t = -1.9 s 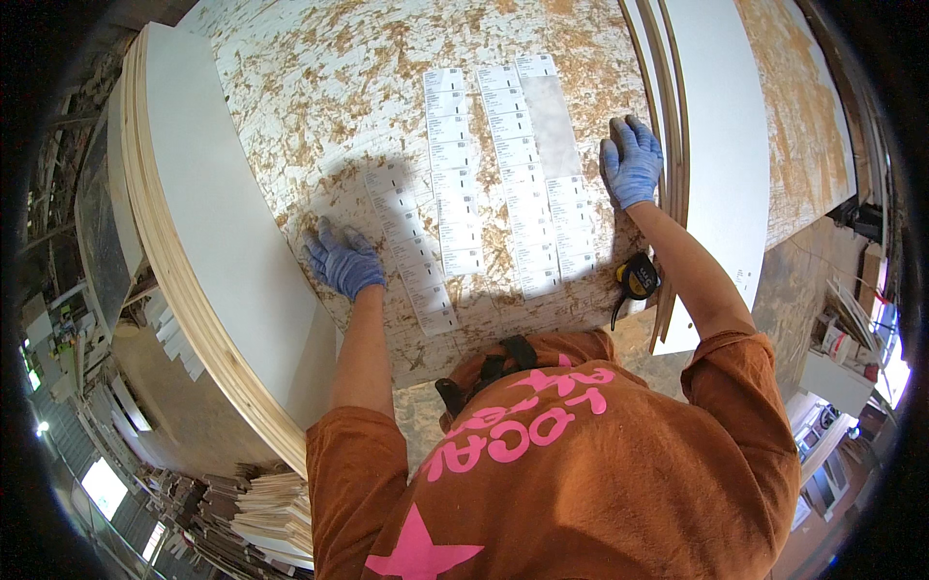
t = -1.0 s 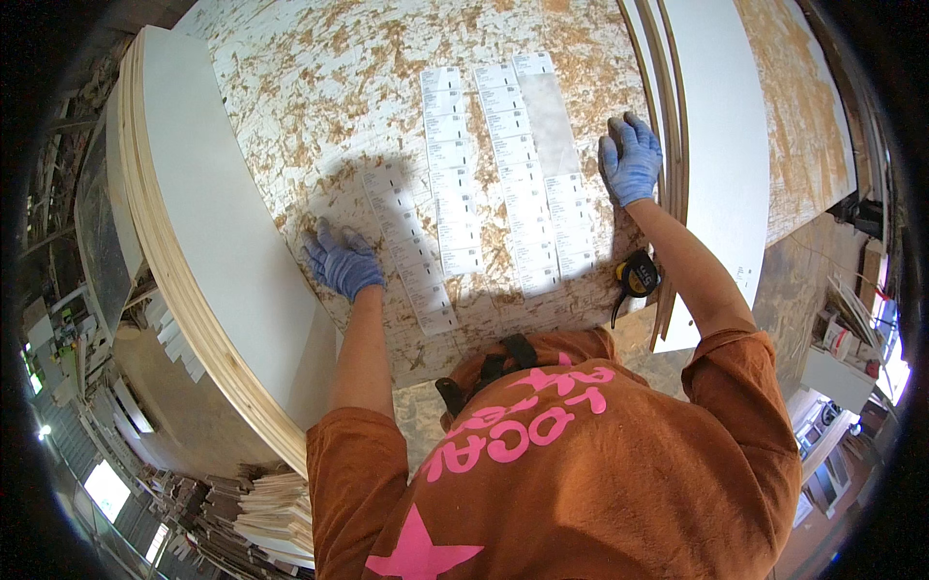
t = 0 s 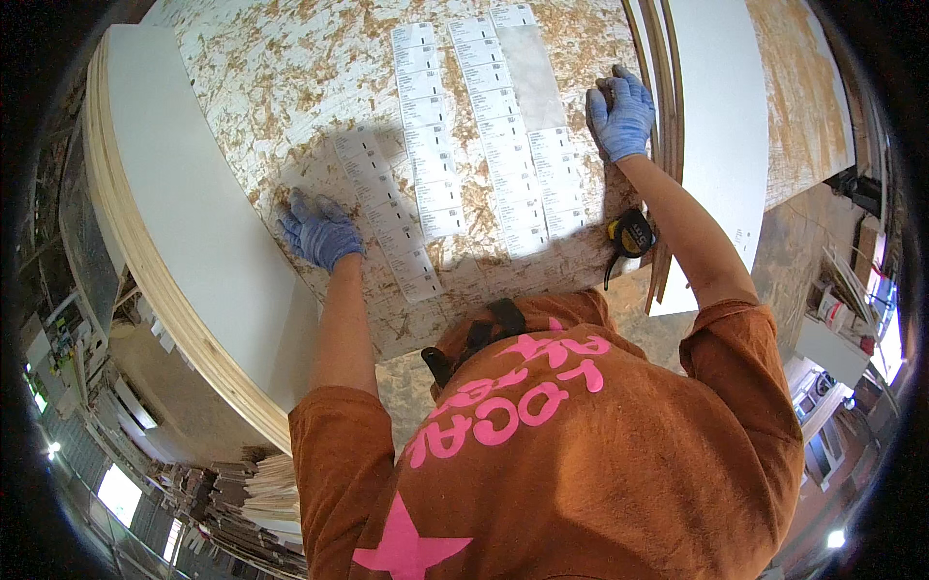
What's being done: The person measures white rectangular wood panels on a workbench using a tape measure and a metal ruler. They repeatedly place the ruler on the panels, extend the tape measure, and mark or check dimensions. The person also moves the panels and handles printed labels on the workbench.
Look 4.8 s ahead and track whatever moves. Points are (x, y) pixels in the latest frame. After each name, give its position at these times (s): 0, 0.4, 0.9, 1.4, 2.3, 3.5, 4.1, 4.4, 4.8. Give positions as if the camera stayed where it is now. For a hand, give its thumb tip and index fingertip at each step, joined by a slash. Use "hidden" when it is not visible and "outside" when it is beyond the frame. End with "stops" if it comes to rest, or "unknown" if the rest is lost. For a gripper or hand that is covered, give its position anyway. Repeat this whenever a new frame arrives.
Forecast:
black and yellow tape measure: (630, 233) (630, 233) (630, 233) (630, 233) (611, 227) (614, 225) (615, 236) (623, 301) (630, 392)
left hand: (322, 200)/(292, 192) (320, 195)/(295, 188) (352, 231)/(333, 216) (380, 269)/(371, 256) (387, 270)/(373, 258) (386, 268)/(371, 255) (373, 273)/(362, 257) (412, 266)/(390, 244) (599, 335)/(595, 325)
right hand: (593, 91)/(604, 80) (590, 90)/(600, 74) (586, 86)/(594, 66) (597, 139)/(603, 123) (600, 211)/(606, 181) (599, 213)/(606, 182) (589, 220)/(604, 186) (580, 278)/(613, 237) (592, 384)/(629, 327)

